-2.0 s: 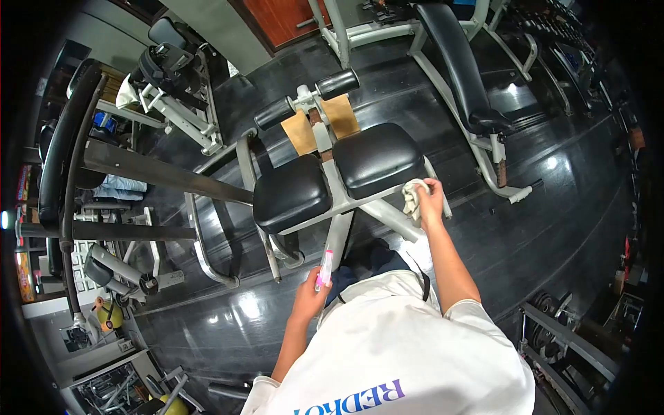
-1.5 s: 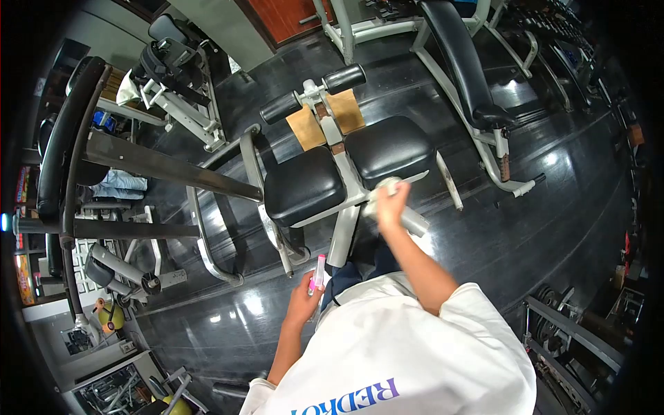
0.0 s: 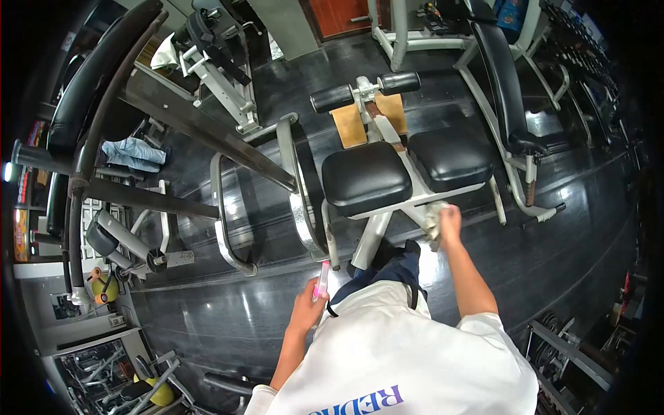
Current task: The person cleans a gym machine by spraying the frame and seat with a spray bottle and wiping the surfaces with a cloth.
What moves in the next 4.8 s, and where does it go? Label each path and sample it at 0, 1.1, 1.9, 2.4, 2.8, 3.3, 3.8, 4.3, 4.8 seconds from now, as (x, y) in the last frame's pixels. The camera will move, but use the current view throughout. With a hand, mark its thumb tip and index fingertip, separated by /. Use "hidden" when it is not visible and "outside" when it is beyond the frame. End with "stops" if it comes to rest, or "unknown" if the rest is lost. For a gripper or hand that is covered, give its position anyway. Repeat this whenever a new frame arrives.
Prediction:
pink and white spray bottle: (321, 283) (406, 262) (392, 243) (364, 263) (317, 262) (296, 255) (293, 265) stops
off-white cleaning cloth: (434, 221) (452, 236) (456, 229) (415, 243) (417, 211) (327, 242) (352, 226) (413, 207) (412, 216)
left hand: (327, 292)/(321, 278) (412, 269)/(406, 254) (403, 248)/(389, 236) (371, 269)/(361, 257) (321, 268)/(317, 253) (296, 263)/(296, 246) (296, 273)/(295, 258) stops
right hand: (441, 207)/(442, 203) (454, 221)/(450, 216) (456, 218)/(453, 208) (411, 234)/(410, 224) (422, 205)/(429, 193) (334, 239)/(338, 224) (362, 217)/(373, 203) (411, 202)/(424, 196) (413, 208)/(425, 202)

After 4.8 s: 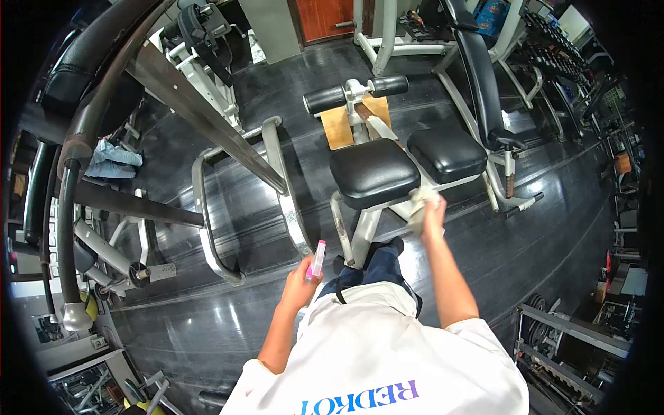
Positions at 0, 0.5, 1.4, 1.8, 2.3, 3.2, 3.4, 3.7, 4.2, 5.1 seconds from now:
pink and white spray bottle: (315, 264) (315, 262) (316, 261) (304, 267) (323, 254) (347, 242) (329, 253) (323, 257) (322, 256) (313, 262)
off-white cleaning cloth: (421, 205) (356, 240) (342, 217) (373, 211) (403, 204) (432, 205) (394, 199) (367, 225) (320, 243) (344, 215)
left hand: (318, 271)/(315, 256) (318, 271)/(313, 255) (320, 267)/(313, 252) (311, 274)/(301, 258) (326, 262)/(320, 246) (355, 250)/(343, 235) (336, 258)/(325, 247) (329, 263)/(318, 251) (326, 262)/(316, 250) (317, 267)/(313, 257)
right hand: (423, 198)/(431, 192) (362, 231)/(368, 219) (348, 221)/(343, 206) (381, 215)/(381, 198) (402, 201)/(412, 194) (433, 202)/(441, 196) (387, 195)/(402, 192) (372, 220)/(379, 210) (326, 240)/(332, 226) (356, 218)/(349, 203)

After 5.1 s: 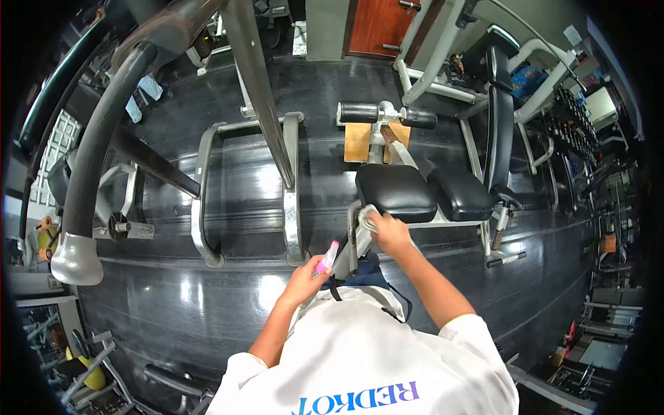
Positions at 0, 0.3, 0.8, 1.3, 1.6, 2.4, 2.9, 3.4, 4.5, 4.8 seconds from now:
pink and white spray bottle: (326, 261) (317, 265) (369, 254) (417, 254) (449, 252) (465, 243) (441, 251) (422, 243) (459, 258) (457, 256)
off-white cleaning cloth: (365, 225) (428, 271) (419, 305) (452, 263) (468, 247) (483, 252) (486, 222) (468, 232) (472, 222) (474, 225)
left hand: (331, 268)/(325, 257) (323, 273)/(317, 262) (369, 263)/(365, 248) (421, 261)/(414, 249) (455, 260)/(444, 247) (471, 250)/(460, 238) (449, 258)/(438, 246) (429, 251)/(420, 239) (465, 264)/(455, 252) (463, 264)/(454, 252)
right hand: (375, 230)/(373, 215) (423, 263)/(433, 253) (418, 305)/(426, 295) (447, 258)/(452, 247) (470, 251)/(472, 237) (485, 257)/(485, 244) (489, 221)/(491, 221) (476, 229)/(476, 225) (472, 222)/(476, 218) (478, 221)/(479, 215)

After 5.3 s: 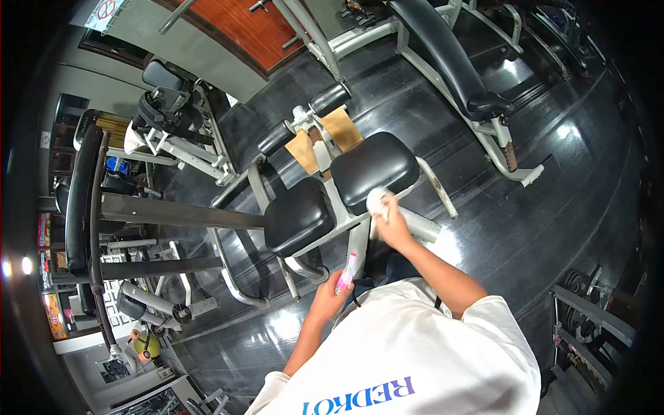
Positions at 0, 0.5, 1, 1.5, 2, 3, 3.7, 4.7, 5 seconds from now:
pink and white spray bottle: (345, 276) (301, 291) (275, 292) (289, 288) (334, 272) (341, 306) (386, 320) (509, 258) (520, 204)
off-white cleaning cloth: (378, 204) (403, 194) (342, 228) (337, 218) (348, 219) (413, 256) (436, 294) (553, 251) (543, 232)
left hand: (352, 283)/(345, 270) (304, 296)/(301, 285) (278, 299)/(276, 285) (290, 294)/(290, 282) (337, 278)/(334, 265) (346, 315)/(341, 299) (389, 328)/(384, 310) (518, 268)/(503, 250) (527, 213)/(512, 196)
right hand: (380, 210)/(387, 196) (404, 185)/(415, 179) (339, 232)/(349, 219) (334, 231)/(336, 213) (355, 229)/(352, 211) (405, 254)/(409, 237) (435, 301)/(438, 281) (552, 248)/(552, 234) (543, 226)/(542, 214)

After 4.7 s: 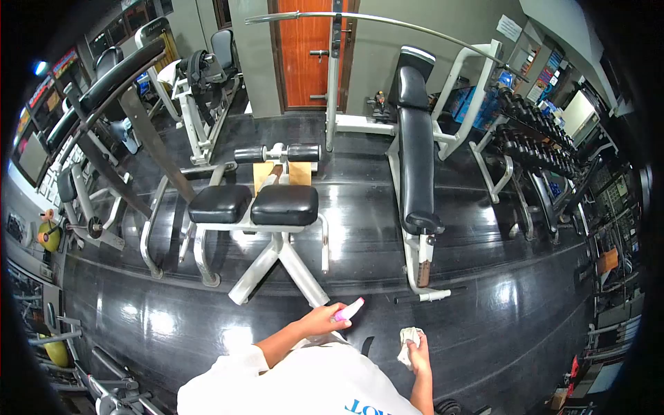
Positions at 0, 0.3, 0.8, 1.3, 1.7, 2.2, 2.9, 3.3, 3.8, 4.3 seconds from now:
pink and white spray bottle: (347, 312) (375, 274) (321, 227) (355, 172) (331, 170) (310, 129) (308, 166) (312, 174) (311, 181) (331, 201)
off-white cleaning cloth: (409, 344) (405, 324) (390, 249) (383, 181) (345, 151) (332, 122) (284, 131) (289, 132) (295, 131) (291, 157)
left hand: (350, 322)/(347, 306) (376, 280)/(373, 267) (326, 217)/(326, 220) (362, 163)/(358, 166) (339, 161)/(333, 170) (317, 124)/(309, 133) (306, 157)/(306, 174) (310, 163)/(312, 182) (315, 172)/(311, 189) (333, 190)/(326, 208)
right hand: (408, 340)/(414, 330) (406, 319)/(411, 310) (389, 248)/(391, 240) (382, 179)/(381, 173) (346, 149)/(340, 144) (332, 120)/(328, 117) (285, 130)/(277, 133) (289, 130)/(279, 134) (294, 130)/(285, 131) (293, 154)/(282, 157)

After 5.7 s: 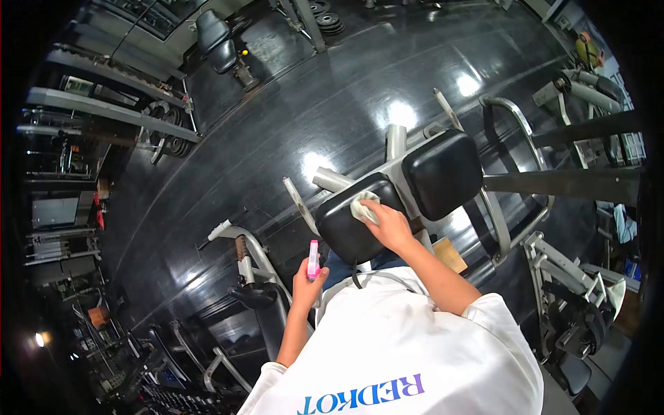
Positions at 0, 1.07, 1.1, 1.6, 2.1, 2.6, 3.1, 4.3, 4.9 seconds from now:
pink and white spray bottle: (313, 264) (297, 248) (298, 247) (306, 253) (323, 264) (337, 253) (334, 247) (288, 254) (271, 266)
off-white cleaning cloth: (363, 206) (380, 190) (376, 190) (377, 177) (386, 194) (391, 190) (369, 188) (363, 211) (345, 224)
left hand: (326, 265)/(317, 255) (308, 257)/(301, 241) (309, 258)/(302, 240) (318, 263)/(310, 246) (337, 270)/(326, 255) (351, 258)/(337, 243) (347, 256)/(334, 238) (295, 265)/(293, 244) (279, 275)/(275, 258)
right hand: (365, 216)/(364, 200) (378, 192)/(384, 174) (376, 195)/(383, 176) (377, 185)/(380, 168) (380, 186)/(381, 172) (389, 195)/(390, 180) (372, 199)/(376, 176) (360, 216)/(369, 197) (341, 230)/(346, 210)

